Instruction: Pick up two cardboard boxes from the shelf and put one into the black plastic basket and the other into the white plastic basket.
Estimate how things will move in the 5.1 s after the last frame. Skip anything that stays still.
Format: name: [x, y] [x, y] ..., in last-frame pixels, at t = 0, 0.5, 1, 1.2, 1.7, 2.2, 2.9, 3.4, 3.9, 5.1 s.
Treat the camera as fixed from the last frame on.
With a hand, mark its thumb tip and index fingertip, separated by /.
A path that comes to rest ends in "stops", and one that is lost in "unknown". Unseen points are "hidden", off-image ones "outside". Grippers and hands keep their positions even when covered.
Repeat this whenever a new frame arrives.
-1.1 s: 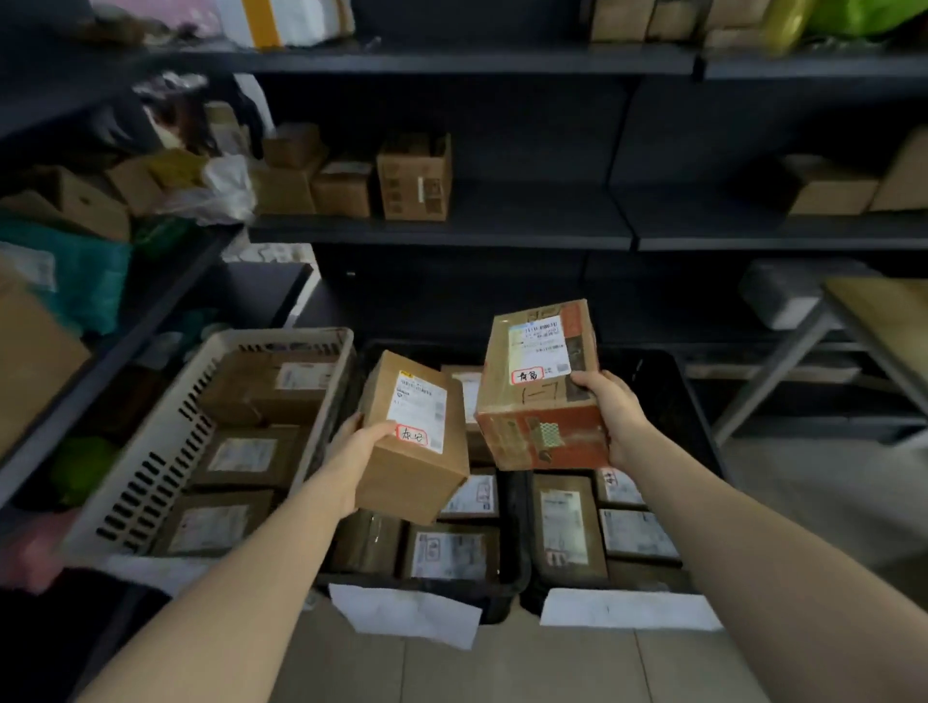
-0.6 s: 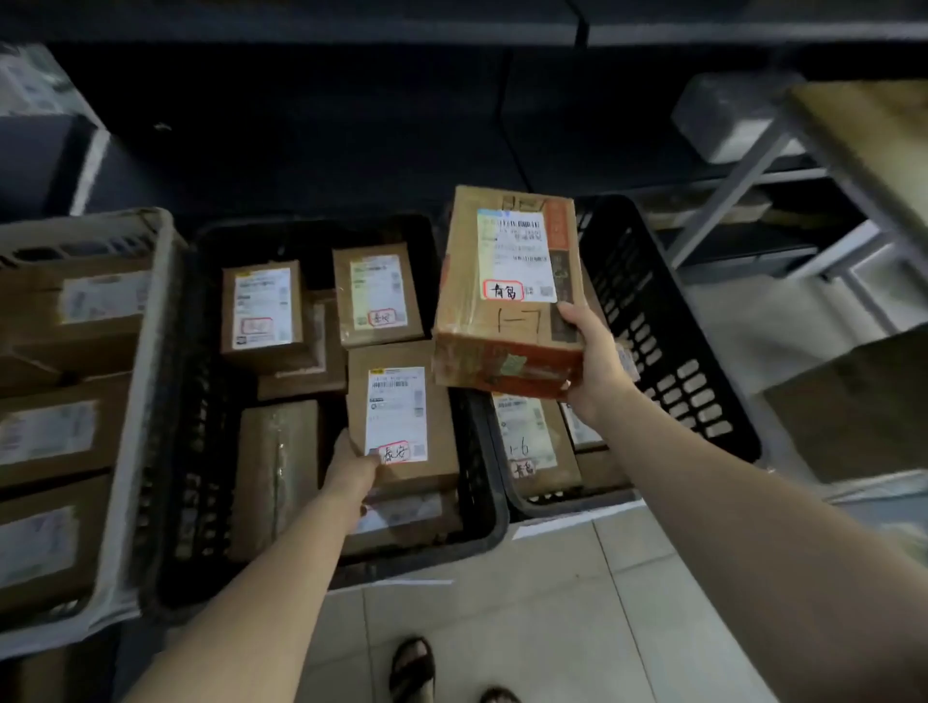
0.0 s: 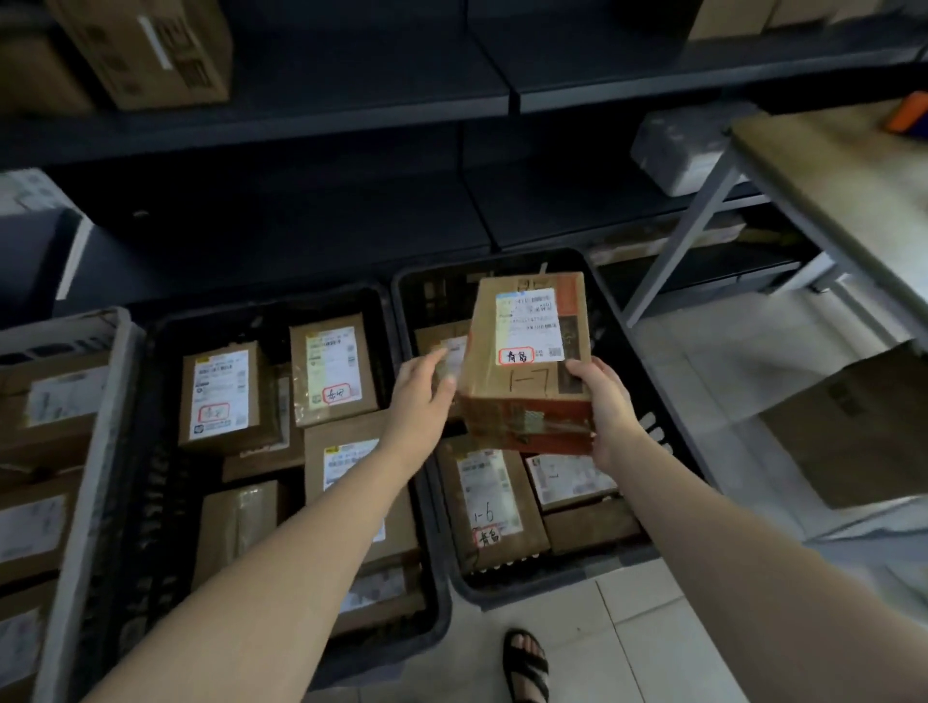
brown cardboard box with white label: [352, 478] [352, 478] [352, 478] [352, 478] [352, 478] [356, 490] [364, 499] stops
cardboard box with orange print: [529, 359] [531, 326] [465, 335] stops
small cardboard box with white label: [226, 396] [226, 396] [226, 396] [226, 396] [226, 396] [226, 396] [226, 396] [234, 386] [246, 394] [271, 382]
left hand: [449, 371]/[443, 345] [516, 357]/[489, 340] [489, 376]/[465, 338] [490, 386]/[466, 343] [434, 373]/[430, 350] [316, 500]/[304, 469] [262, 449]/[248, 418] [237, 425]/[210, 409] [227, 407]/[194, 402] [269, 425]/[230, 384]
right hand: [568, 365]/[574, 362] [559, 328]/[562, 322] [500, 346]/[497, 325] [495, 347]/[491, 329] [474, 348]/[468, 332] [347, 454]/[381, 410] [299, 424]/[296, 395] [247, 403]/[266, 383] [246, 407]/[277, 389] [326, 401]/[314, 360]

